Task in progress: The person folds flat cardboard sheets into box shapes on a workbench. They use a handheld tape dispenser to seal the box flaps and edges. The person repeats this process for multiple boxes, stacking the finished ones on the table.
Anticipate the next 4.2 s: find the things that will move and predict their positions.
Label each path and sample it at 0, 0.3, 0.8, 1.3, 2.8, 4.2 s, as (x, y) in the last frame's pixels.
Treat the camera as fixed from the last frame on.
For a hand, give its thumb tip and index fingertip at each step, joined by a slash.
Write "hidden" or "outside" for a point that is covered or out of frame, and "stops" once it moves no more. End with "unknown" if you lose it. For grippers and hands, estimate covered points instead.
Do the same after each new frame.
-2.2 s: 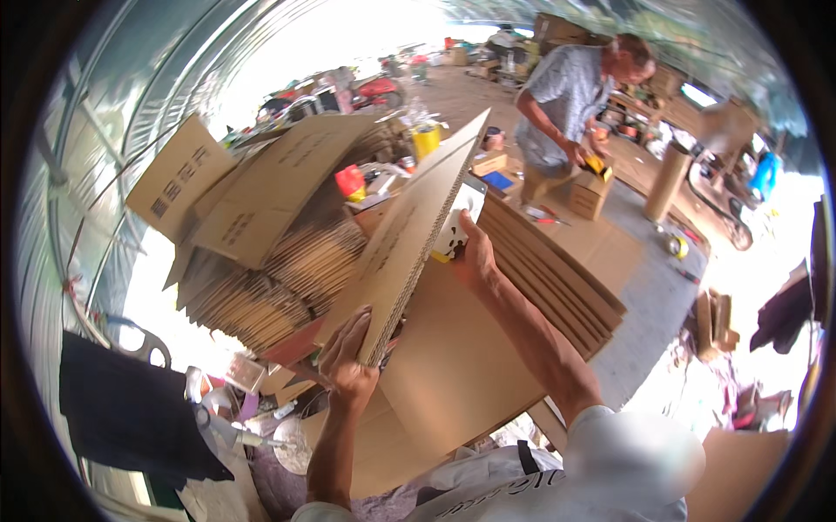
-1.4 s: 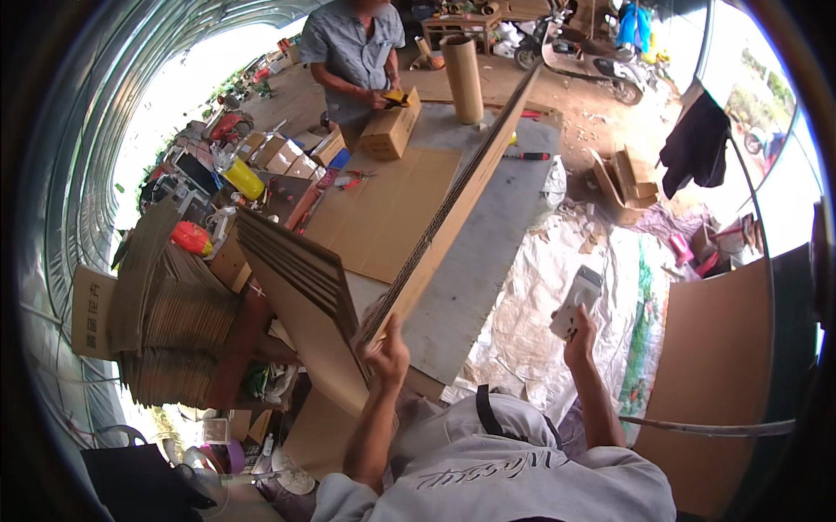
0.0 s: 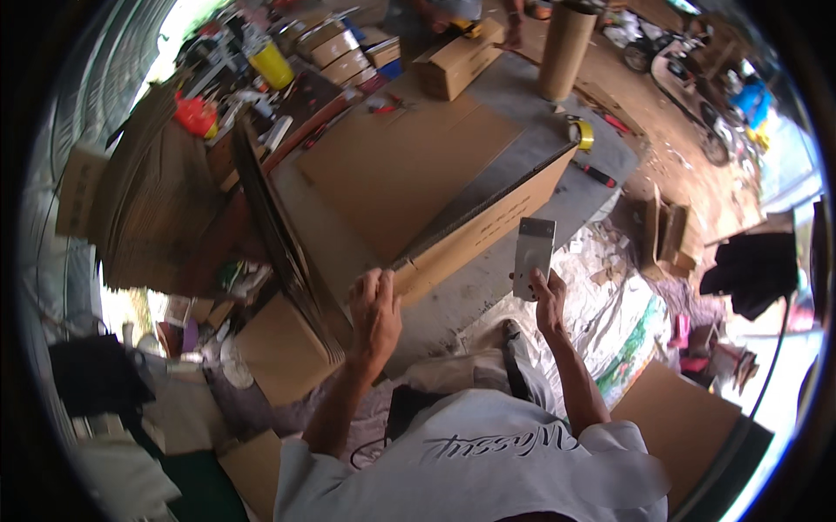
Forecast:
silver metal tape dispenser: (533, 257) (539, 263) (555, 268) (556, 277) (583, 272) (620, 202)
left hand: (399, 301)/(394, 274) (410, 294)/(387, 269) (429, 296)/(406, 271) (429, 295)/(403, 261) (431, 274)/(408, 274) (424, 343)/(413, 348)
right hand: (536, 271)/(528, 270) (545, 270)/(535, 279) (563, 273)/(548, 279) (565, 282)/(549, 288) (592, 278)/(572, 281) (624, 209)/(618, 219)

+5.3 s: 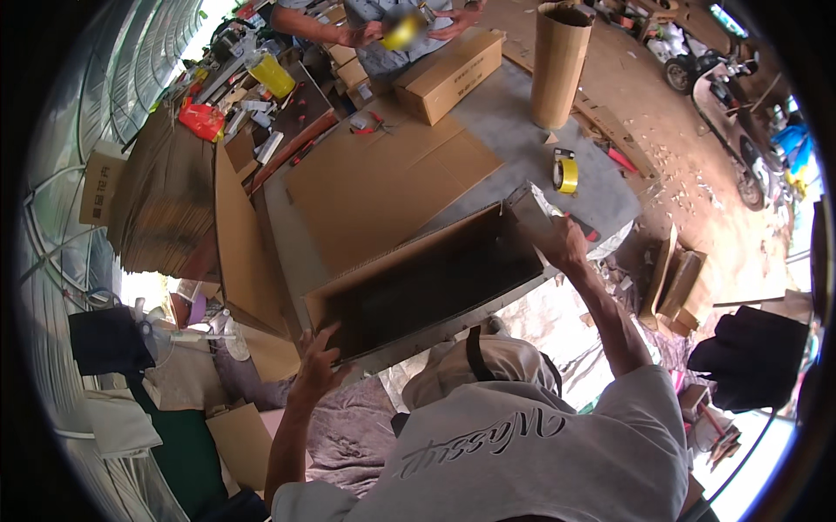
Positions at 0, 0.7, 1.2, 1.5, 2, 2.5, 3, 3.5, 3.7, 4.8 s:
left hand: (353, 368)/(340, 358) (367, 333)/(350, 335) (452, 315)/(460, 263) (463, 325)/(468, 253) (482, 276)/(481, 234) (476, 271)/(492, 246) (328, 302)/(307, 286) (346, 360)/(328, 326) (346, 345)/(323, 317) (387, 334)/(360, 338)
right hand: (523, 232)/(550, 232) (532, 224)/(561, 237) (527, 221)/(552, 235) (519, 227)/(549, 236) (502, 242)/(542, 231) (529, 245)/(549, 231) (529, 248)/(556, 242) (525, 236)/(551, 235) (526, 238)/(552, 237) (516, 243)/(548, 244)

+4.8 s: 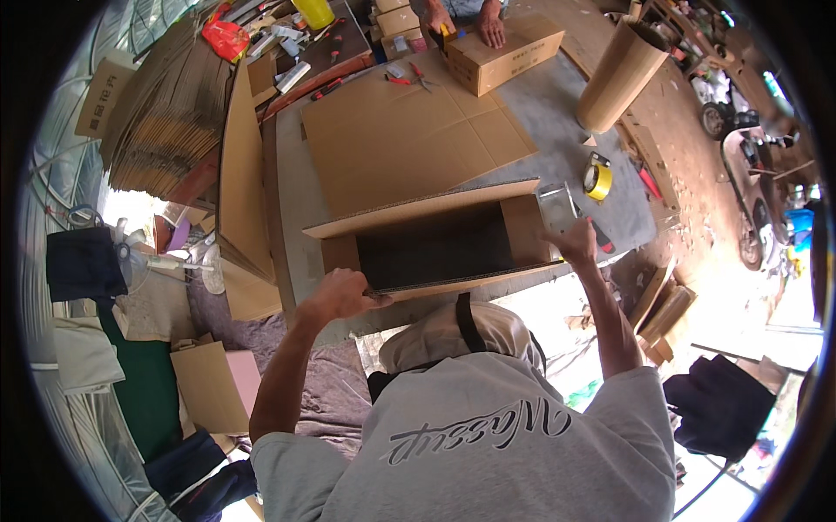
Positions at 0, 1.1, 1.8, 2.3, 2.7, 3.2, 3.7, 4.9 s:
silver metal tape dispenser: (558, 217) (567, 224) (564, 226) (561, 221) (558, 223) (556, 219) (586, 181) (586, 205)
left hand: (392, 303)/(359, 301) (418, 264)/(398, 263) (424, 263)/(414, 209) (413, 236)/(419, 211) (419, 236)/(443, 207) (460, 276)/(468, 231) (461, 278)/(476, 243) (467, 291)/(487, 236)
right hand: (538, 236)/(567, 244) (550, 242)/(562, 244) (541, 247)/(571, 250) (540, 244)/(570, 246) (537, 247)/(569, 250) (536, 246)/(567, 249) (588, 178)/(580, 180) (581, 201)/(569, 198)

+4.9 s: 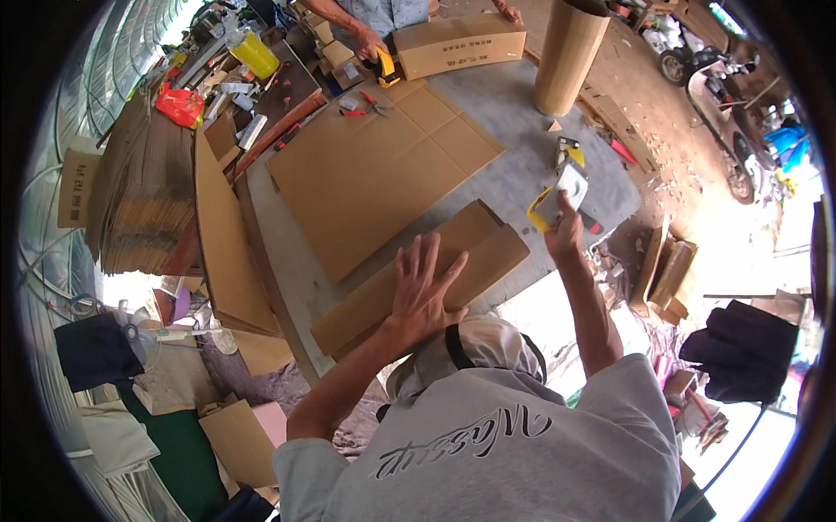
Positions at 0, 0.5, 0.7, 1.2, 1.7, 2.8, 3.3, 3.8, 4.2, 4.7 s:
long brown cardboard box: (421, 281) (413, 284) (415, 285) (413, 292) (419, 292) (439, 271) (433, 272) (434, 273) (430, 276) (431, 281)
silver metal tape dispenser: (562, 193) (534, 214) (530, 180) (519, 187) (516, 187) (551, 188) (548, 188) (567, 231) (470, 285) (452, 285)
left hand: (462, 308)/(468, 252) (469, 301)/(473, 242) (470, 302)/(473, 243) (483, 298)/(472, 242) (380, 306)/(340, 287) (394, 280)/(371, 252) (450, 260)/(432, 228) (446, 260)/(430, 229) (447, 268)/(432, 231) (432, 270)/(433, 238)
right hand: (555, 191)/(544, 189) (542, 208)/(529, 205) (514, 198)/(521, 196) (498, 211)/(518, 197) (494, 214)/(519, 201) (524, 210)/(551, 203) (527, 209)/(549, 204) (564, 241)/(557, 240) (476, 299)/(471, 304) (450, 301)/(454, 306)

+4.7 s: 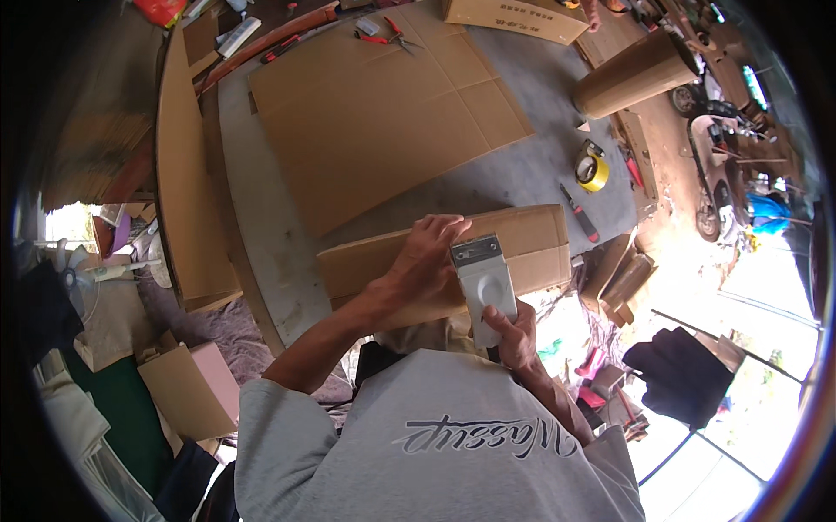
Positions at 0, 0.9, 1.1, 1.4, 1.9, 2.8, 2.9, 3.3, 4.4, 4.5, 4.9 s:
silver metal tape dispenser: (485, 287) (486, 286) (487, 284) (484, 278) (482, 283) (478, 283) (479, 280) (476, 282) (470, 294) (472, 293) (476, 310)
left hand: (453, 257)/(467, 226) (475, 234)/(474, 242) (476, 226)/(475, 233) (457, 191)/(456, 200) (438, 195)/(438, 198) (445, 226)/(457, 226) (442, 243)/(452, 236) (433, 317)/(431, 245) (433, 305)/(445, 254) (435, 303)/(444, 253) (437, 299)/(446, 245)
right hand: (487, 309)/(477, 306) (489, 300)/(479, 307) (490, 294)/(482, 304) (489, 287)/(482, 300) (485, 287)/(480, 304) (486, 284)/(481, 300) (486, 279)/(481, 300) (484, 274)/(477, 296) (473, 285)/(458, 297) (476, 278)/(461, 294) (482, 301)/(467, 308)

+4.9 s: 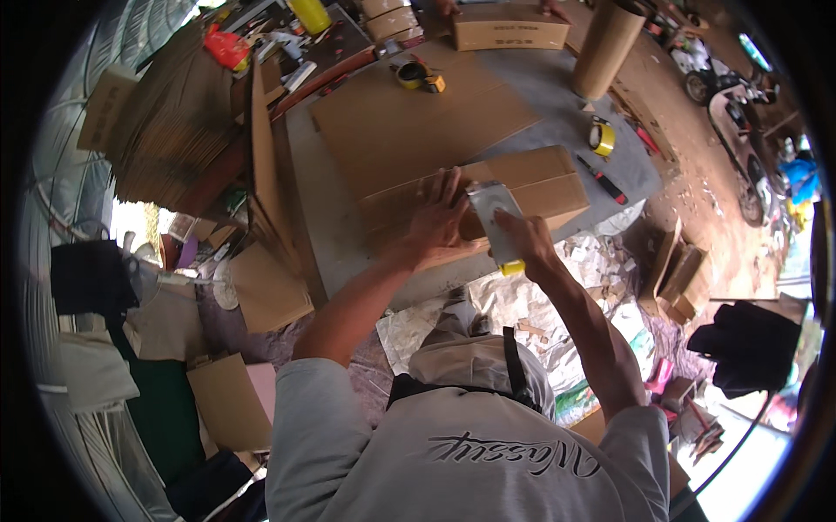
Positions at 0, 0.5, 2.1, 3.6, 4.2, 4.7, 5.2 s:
silver metal tape dispenser: (499, 226) (509, 286) (490, 284) (505, 291) (499, 299) (541, 311) (532, 297)
left hand: (471, 245)/(470, 189) (474, 245)/(470, 183) (489, 244)/(495, 183) (512, 230)/(530, 205) (521, 239)/(541, 224) (487, 285)/(494, 274) (489, 265)/(505, 271)
right hand: (500, 209)/(492, 230) (513, 286)/(506, 303) (494, 285)/(489, 294) (505, 277)/(505, 294) (492, 277)/(502, 293) (545, 307)/(540, 322) (544, 307)/(547, 307)

